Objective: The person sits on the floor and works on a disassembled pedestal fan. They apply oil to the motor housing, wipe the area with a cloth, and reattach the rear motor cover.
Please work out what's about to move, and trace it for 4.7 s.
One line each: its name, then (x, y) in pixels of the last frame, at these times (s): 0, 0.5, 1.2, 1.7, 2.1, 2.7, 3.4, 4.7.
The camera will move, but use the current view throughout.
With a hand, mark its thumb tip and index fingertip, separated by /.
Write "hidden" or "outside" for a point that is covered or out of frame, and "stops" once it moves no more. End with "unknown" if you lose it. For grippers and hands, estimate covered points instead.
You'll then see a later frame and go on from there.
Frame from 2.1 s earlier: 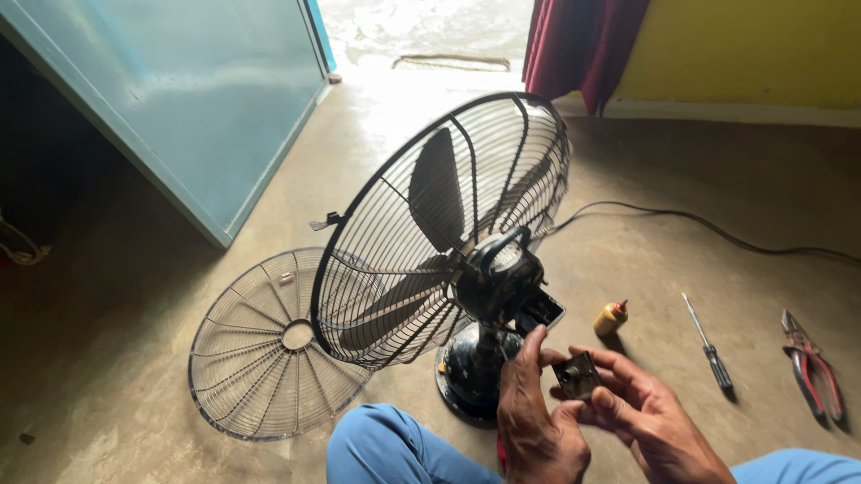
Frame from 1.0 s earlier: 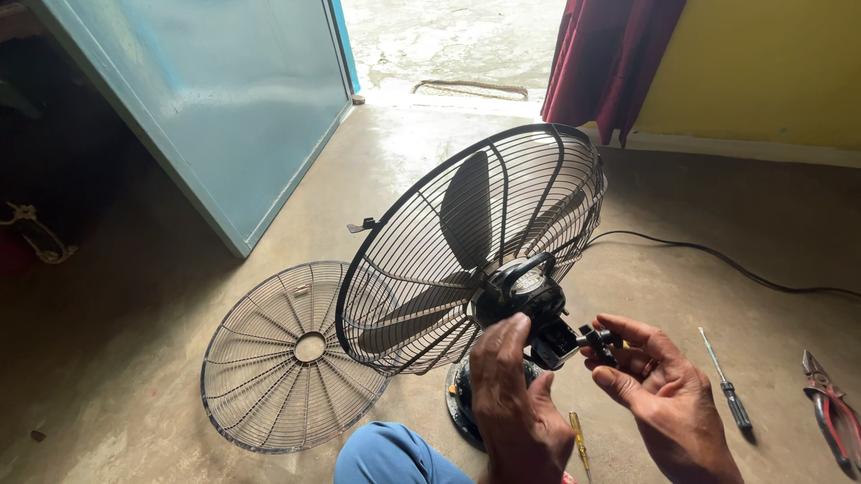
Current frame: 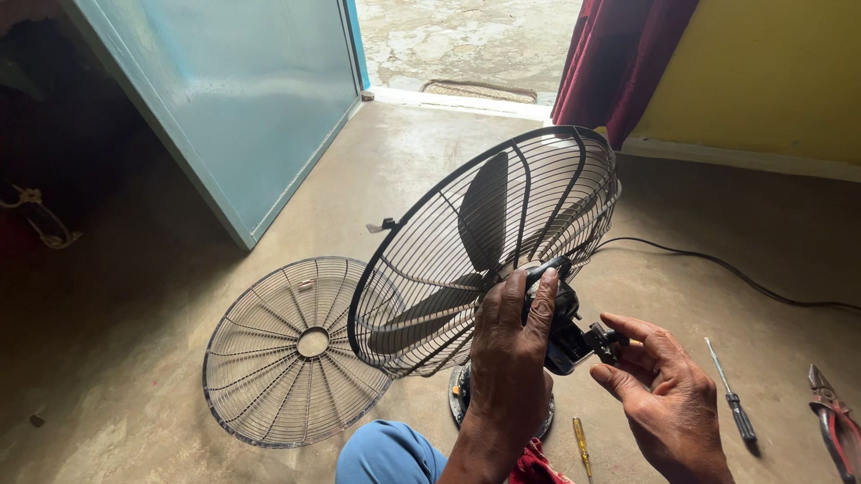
black metal table fan: (495, 285) (506, 302) (505, 304) (517, 303) (507, 295) (499, 299) stops
small black gearbox cover with knob: (604, 342) (617, 328) (619, 313) (615, 307) (597, 304) (592, 309) stops
left hand: (528, 335)/(547, 272) (563, 356)/(563, 290) (551, 362)/(558, 296) (558, 350)/(558, 295) (558, 343)/(556, 292) (545, 364)/(569, 306) (545, 371)/(568, 309) (551, 365)/(569, 309)
right hand: (590, 366)/(607, 319) (608, 355)/(625, 306) (609, 341)/(621, 287) (609, 334)/(614, 281) (602, 334)/(596, 279) (590, 338)/(586, 287) (587, 338)/(580, 289) (595, 335)/(584, 275)

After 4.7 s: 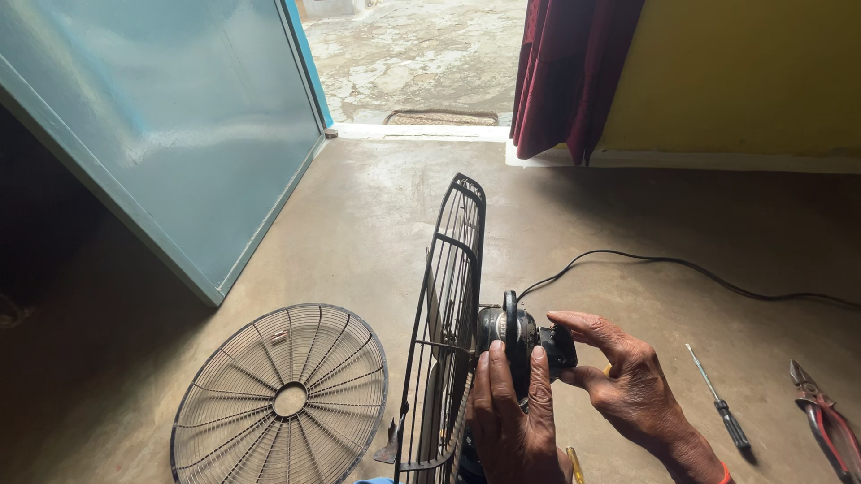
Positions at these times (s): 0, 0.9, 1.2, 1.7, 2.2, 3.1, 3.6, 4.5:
right hand: (567, 375)/(548, 314) (566, 377)/(550, 314) (567, 360)/(560, 312) (565, 339)/(550, 319) (560, 332)/(546, 319) (561, 340)/(538, 321) (564, 336)/(540, 317) (550, 342)/(543, 313)

